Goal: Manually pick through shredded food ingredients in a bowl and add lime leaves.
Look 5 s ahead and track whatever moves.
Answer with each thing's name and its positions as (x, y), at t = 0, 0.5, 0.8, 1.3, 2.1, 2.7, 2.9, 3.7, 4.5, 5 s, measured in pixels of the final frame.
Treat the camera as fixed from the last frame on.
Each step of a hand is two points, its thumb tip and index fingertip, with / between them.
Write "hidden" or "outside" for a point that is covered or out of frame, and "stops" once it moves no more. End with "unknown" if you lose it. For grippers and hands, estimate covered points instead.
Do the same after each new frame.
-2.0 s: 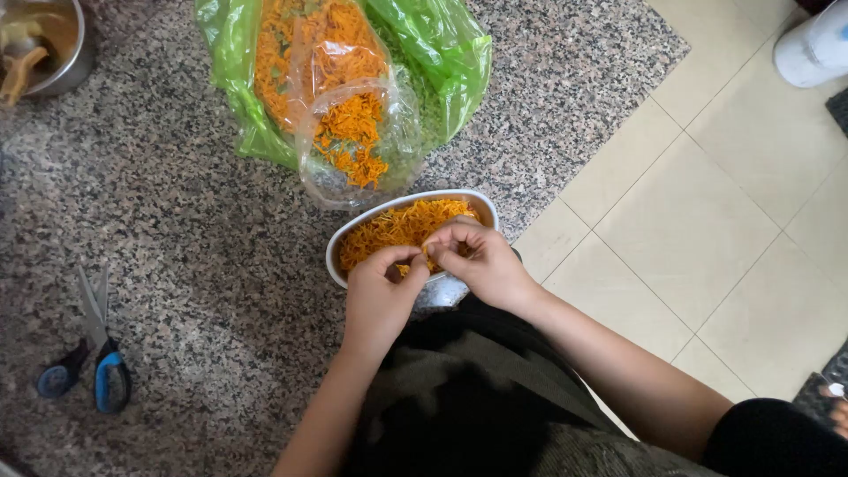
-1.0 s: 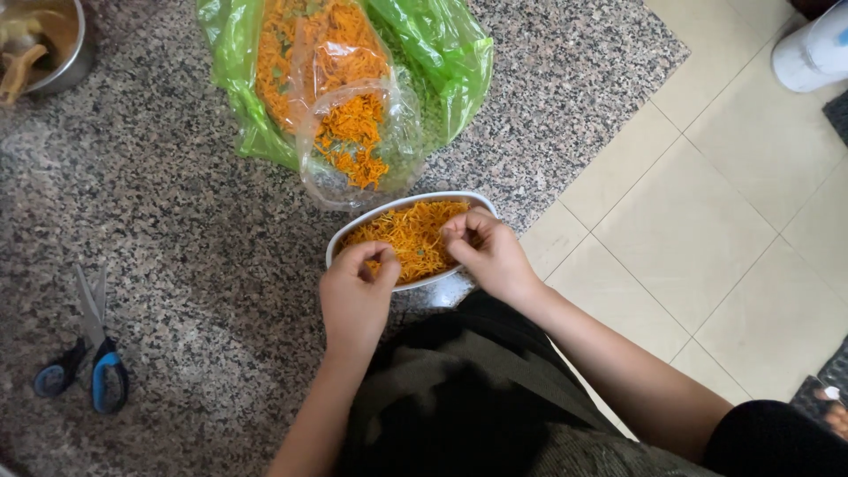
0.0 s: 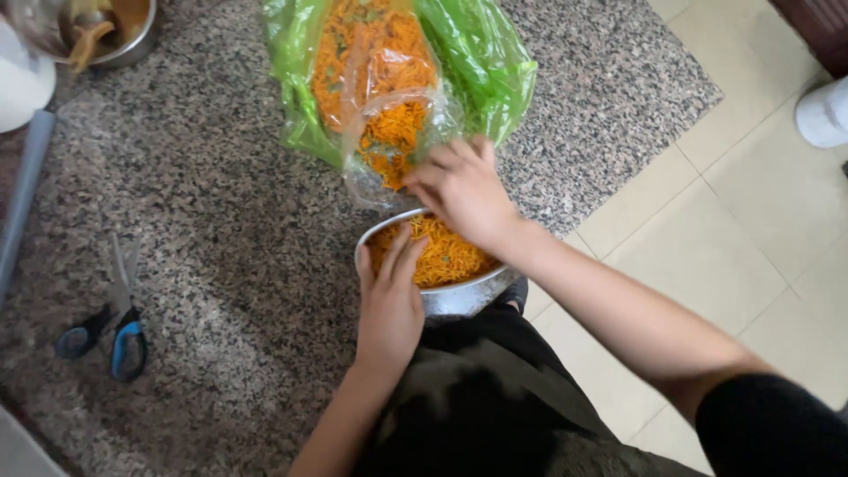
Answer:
clump of orange shredded food: hidden (397, 179) (402, 193) (426, 256) (428, 257) (429, 248) (427, 254) (478, 226) (440, 246) (455, 238)
left hand: (405, 274)/(424, 234) (403, 281)/(407, 248) (398, 257)/(399, 240) (423, 253)/(423, 253) (429, 263)/(424, 255) (428, 257)/(426, 251) (430, 259)/(426, 253) (419, 251)/(420, 245) (429, 256)/(431, 246) (418, 252)/(418, 248)
right hand: (411, 196)/(412, 186) (400, 187)/(403, 177) (409, 195)/(411, 201) (428, 260)/(428, 256) (433, 264)/(432, 258) (436, 246)/(432, 240) (433, 261)/(430, 251) (478, 224)/(474, 225) (447, 234)/(438, 246) (451, 242)/(465, 226)

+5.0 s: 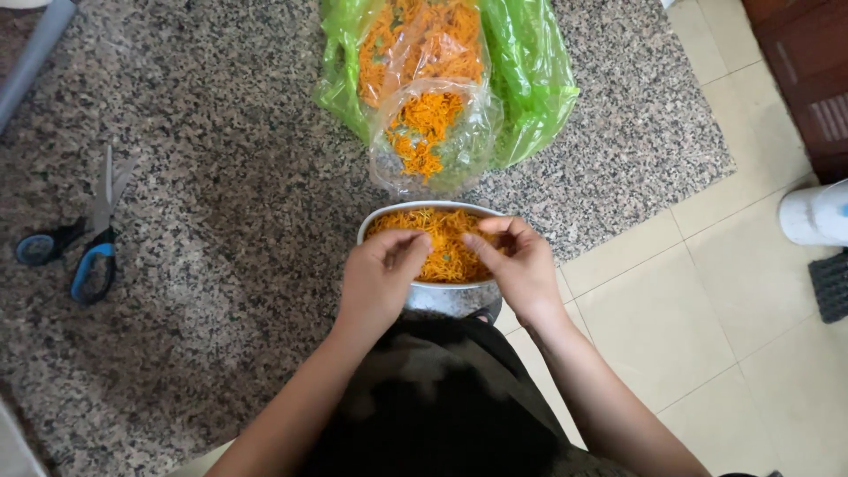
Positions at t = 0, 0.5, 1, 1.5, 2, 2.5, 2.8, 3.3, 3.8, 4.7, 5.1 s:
clump of orange shredded food: (465, 238) (445, 244) (436, 240) (438, 245) (438, 249) (442, 247) (457, 240) (456, 240) (450, 237) (449, 242) (448, 246)
left hand: (431, 242)/(430, 239) (439, 245)/(438, 239) (432, 238)/(431, 235) (433, 237)/(434, 244) (434, 236)/(439, 252) (436, 235)/(443, 257) (440, 244)/(437, 231) (447, 244)/(447, 237) (444, 244)/(441, 241) (443, 250)/(445, 250) (442, 252)/(443, 253)
right hand: (461, 241)/(477, 230) (448, 248)/(447, 248) (464, 242)/(471, 239) (443, 255)/(449, 249) (442, 257)/(446, 251) (447, 256)/(440, 250) (461, 243)/(452, 240) (460, 245)/(456, 240) (451, 250)/(448, 244) (459, 246)/(453, 242) (462, 254)/(466, 246)

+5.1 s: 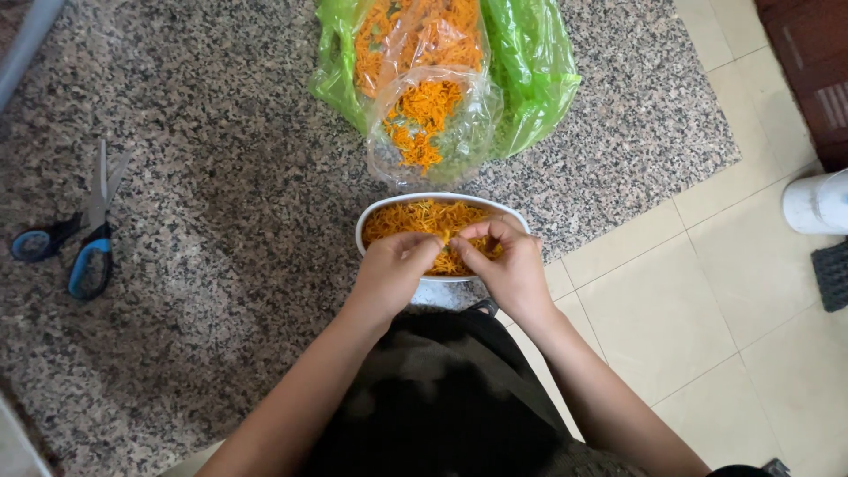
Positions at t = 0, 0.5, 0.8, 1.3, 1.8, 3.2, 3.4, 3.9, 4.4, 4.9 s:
clump of orange shredded food: (445, 238) (443, 234) (443, 240) (464, 229) (451, 233) stops
left hand: (439, 244)/(440, 246) (440, 242)/(438, 239) (438, 244)/(436, 245) (434, 231)/(430, 235) (434, 230)/(438, 224) (437, 242)/(439, 240) (438, 237)/(441, 232) stops
right hand: (460, 246)/(463, 238) (448, 243)/(444, 233) (449, 244)/(443, 238) (469, 235)/(463, 236) (456, 241)/(450, 237) (453, 245)/(452, 244) (461, 237)/(452, 235) (463, 232)/(457, 227) (452, 238)/(449, 233) (449, 240)/(449, 238)

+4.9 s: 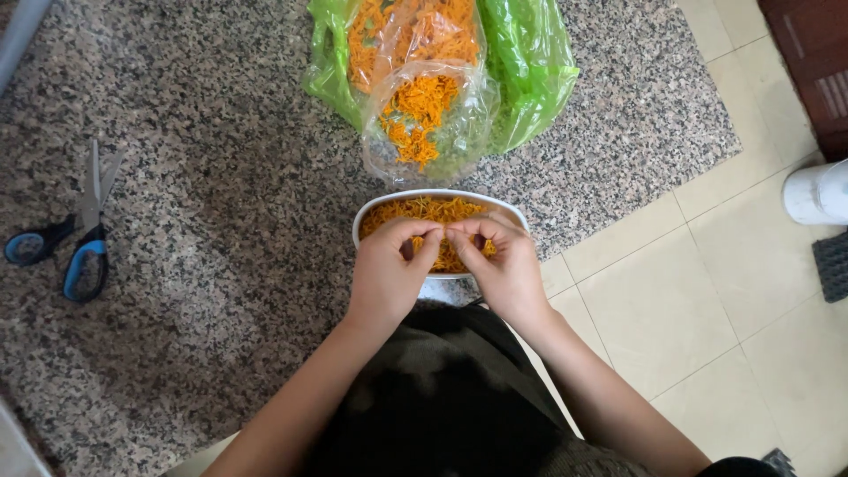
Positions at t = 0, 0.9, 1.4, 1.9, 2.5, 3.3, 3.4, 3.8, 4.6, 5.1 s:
left hand: (438, 231)/(439, 227) (424, 227)/(426, 223) (443, 233)/(440, 226) (433, 234)/(434, 227) (438, 234)/(439, 225) (441, 233)/(441, 226) (440, 234)/(441, 229) (437, 235)/(439, 233) (411, 223)/(423, 217) (425, 232)/(415, 234)
right hand: (448, 236)/(448, 234) (469, 223)/(463, 220) (448, 232)/(449, 234) (474, 226)/(465, 226) (454, 229)/(454, 233) (452, 232)/(449, 234) (451, 233)/(448, 235) (449, 232)/(450, 234) (466, 232)/(469, 234) (460, 241)/(471, 236)

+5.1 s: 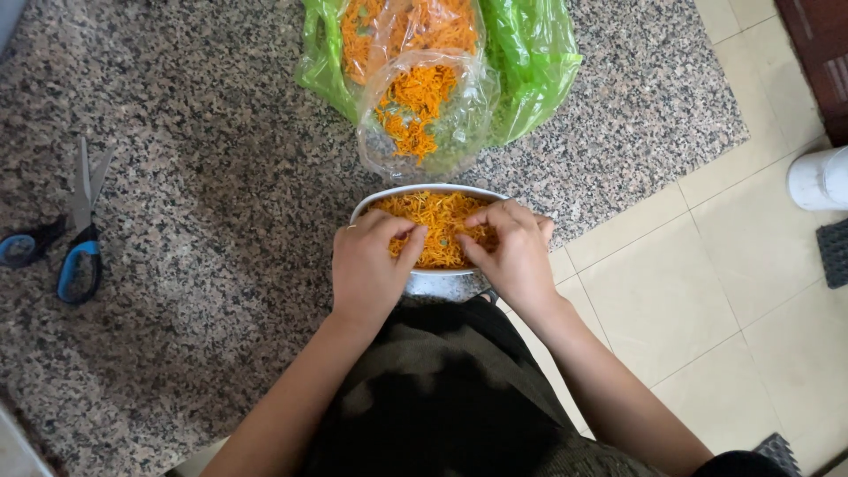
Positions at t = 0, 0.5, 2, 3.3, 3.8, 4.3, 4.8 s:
clump of orange shredded food: hidden hidden (420, 230) (437, 234) (443, 231) (420, 228) (452, 239)
small green lime leaf: hidden hidden (433, 224) (474, 238) (474, 238) hidden hidden
left hand: (423, 230)/(414, 232) (400, 235)/(409, 225) (414, 217)/(429, 199) (435, 224)/(435, 219) (443, 227)/(437, 217) (426, 215)/(427, 219) (453, 234)/(448, 232)
right hand: (459, 237)/(471, 232) (441, 177)/(441, 176) (438, 240)/(446, 225) (444, 237)/(454, 229) (451, 238)/(450, 238) (469, 238)/(469, 238) (463, 233)/(464, 228)

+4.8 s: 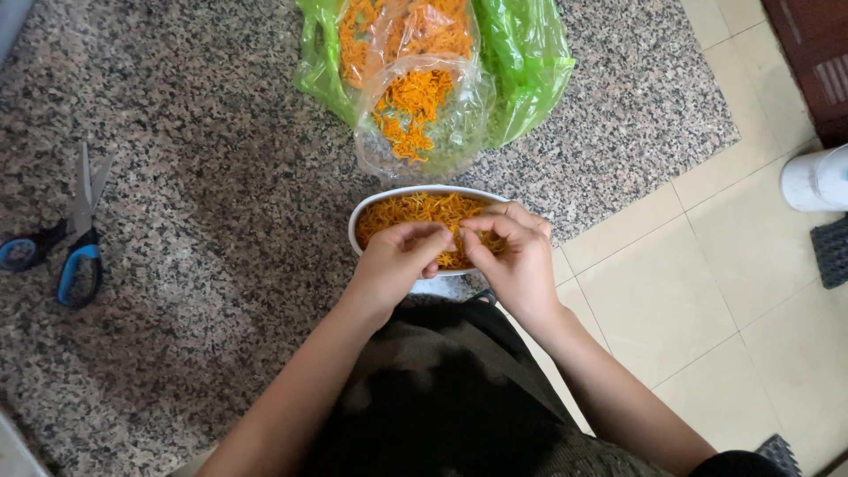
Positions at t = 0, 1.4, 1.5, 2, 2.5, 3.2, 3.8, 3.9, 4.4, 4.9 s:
clump of orange shredded food: (450, 238) (443, 234) (443, 235) (431, 237) (439, 235) (409, 244) (425, 242) (424, 241) (439, 239) (443, 238)
left hand: (451, 234)/(446, 233) (448, 238)/(443, 230) (447, 237)/(441, 233) (436, 239)/(437, 234) (440, 235)/(438, 231) (410, 213)/(427, 214) (421, 217)/(437, 204) (423, 221)/(434, 208) (438, 234)/(437, 231) (436, 228)/(431, 227)
right hand: (462, 233)/(463, 227) (447, 242)/(446, 232) (448, 241)/(449, 236) (462, 238)/(462, 233) (444, 231)/(438, 238) (462, 232)/(458, 231) (443, 239)/(439, 221) (441, 241)/(439, 231) (446, 239)/(449, 235) (458, 235)/(456, 234)

